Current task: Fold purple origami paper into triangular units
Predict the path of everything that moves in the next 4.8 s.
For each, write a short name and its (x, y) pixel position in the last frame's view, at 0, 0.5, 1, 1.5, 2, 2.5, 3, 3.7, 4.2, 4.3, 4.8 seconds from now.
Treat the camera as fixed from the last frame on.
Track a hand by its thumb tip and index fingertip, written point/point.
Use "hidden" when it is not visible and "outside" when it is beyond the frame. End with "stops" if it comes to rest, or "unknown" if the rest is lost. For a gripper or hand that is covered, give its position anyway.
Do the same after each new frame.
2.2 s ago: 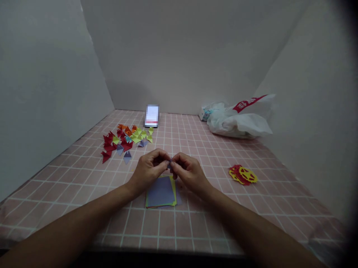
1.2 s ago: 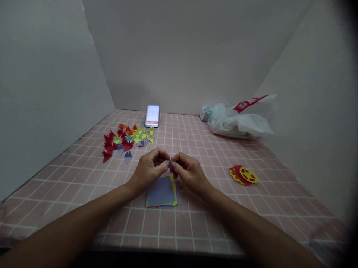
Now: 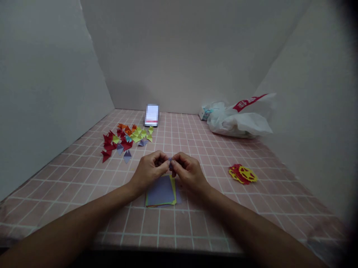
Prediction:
left hand: (170, 163)/(169, 165) (172, 160)/(170, 163) (171, 160)/(169, 161) (169, 161)/(171, 160) (169, 163)/(169, 162) (167, 163)/(169, 163) (170, 160)/(171, 161) (170, 160)/(167, 157) (171, 162)/(167, 157) (172, 161)/(168, 159) (170, 160)/(168, 162)

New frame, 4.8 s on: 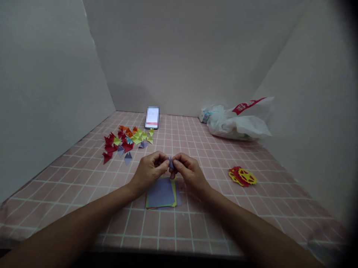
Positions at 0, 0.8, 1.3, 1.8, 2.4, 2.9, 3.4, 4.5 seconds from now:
right hand: (172, 161)/(172, 167) (169, 163)/(173, 169) (171, 163)/(174, 170) (172, 163)/(174, 168) (172, 163)/(174, 163) (174, 163)/(173, 166) (174, 162)/(173, 165) (179, 157)/(178, 162)

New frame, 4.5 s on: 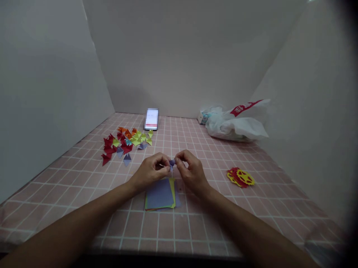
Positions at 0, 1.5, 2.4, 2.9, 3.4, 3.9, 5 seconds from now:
folded purple origami unit: (172, 164) (171, 168) (169, 163) (168, 162) (166, 159) (167, 161) (168, 163)
left hand: (169, 169)/(168, 169) (173, 175)/(172, 169) (171, 166)/(172, 164) (171, 165)/(170, 164) (169, 163)/(167, 161) (170, 164)/(168, 163) (168, 167)/(170, 161)
right hand: (178, 159)/(177, 163) (175, 161)/(175, 165) (173, 163)/(172, 162) (174, 163)/(167, 164) (173, 162)/(167, 161) (170, 164)/(169, 162) (171, 164)/(170, 167)

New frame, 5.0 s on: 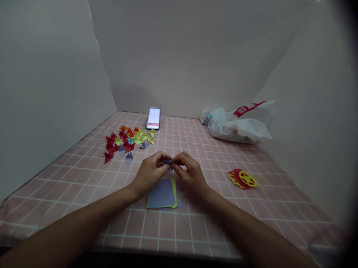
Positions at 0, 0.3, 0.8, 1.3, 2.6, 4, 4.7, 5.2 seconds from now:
folded purple origami unit: (170, 163) (173, 160) (173, 159) (172, 161) (155, 149) (150, 153) stops
left hand: (170, 166)/(172, 160) (171, 162)/(169, 160) (170, 159)/(170, 161) (172, 160)/(172, 163) (157, 152)/(159, 149) (144, 146)/(150, 148) (146, 151)/(151, 150) (146, 152)/(149, 152)

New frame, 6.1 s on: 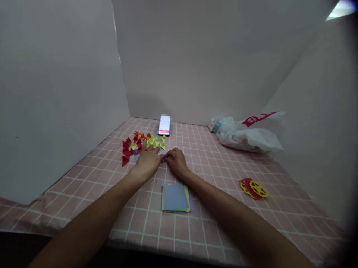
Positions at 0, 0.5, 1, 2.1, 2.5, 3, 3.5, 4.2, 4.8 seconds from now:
stack of purple and yellow paper squares: (176, 197) (176, 197) (176, 197) (182, 189) (180, 191) (178, 187) (179, 188) (180, 186) (182, 183)
left hand: (159, 158)/(163, 158) (146, 143)/(151, 141) (145, 141)/(148, 141) (176, 163)/(180, 159) (178, 172)/(183, 169) (177, 182)/(181, 176) (181, 192)/(179, 178) (182, 193)/(189, 173) (183, 180)/(192, 162)
right hand: (167, 158)/(164, 158) (165, 156)/(163, 157) (166, 157)/(163, 157) (181, 200)/(177, 172) (182, 214)/(169, 186) (183, 201)/(175, 176) (184, 192)/(181, 171) (184, 192)/(188, 180) (186, 181)/(184, 179)

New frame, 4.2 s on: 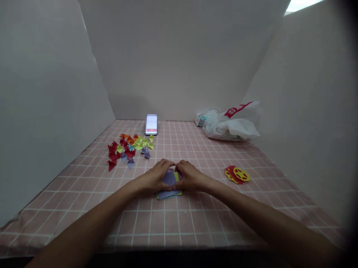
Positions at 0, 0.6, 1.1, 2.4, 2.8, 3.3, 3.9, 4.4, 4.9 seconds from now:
stack of purple and yellow paper squares: (169, 183) (170, 179) (170, 169) (174, 165) stops
left hand: (171, 189)/(176, 169) (170, 177)/(177, 158) (172, 165)/(171, 157) (161, 160)/(164, 157) (162, 160)/(165, 159) (163, 161)/(165, 160) (162, 160)/(165, 160) (162, 161)/(166, 161) (166, 166)/(168, 167)
right hand: (174, 188)/(177, 175) (174, 177)/(171, 175) (170, 173)/(167, 163) (173, 171)/(173, 164) (174, 172)/(175, 169) (175, 168)/(174, 169) (175, 172)/(175, 168) (174, 171)/(174, 169) (175, 169)/(175, 170)

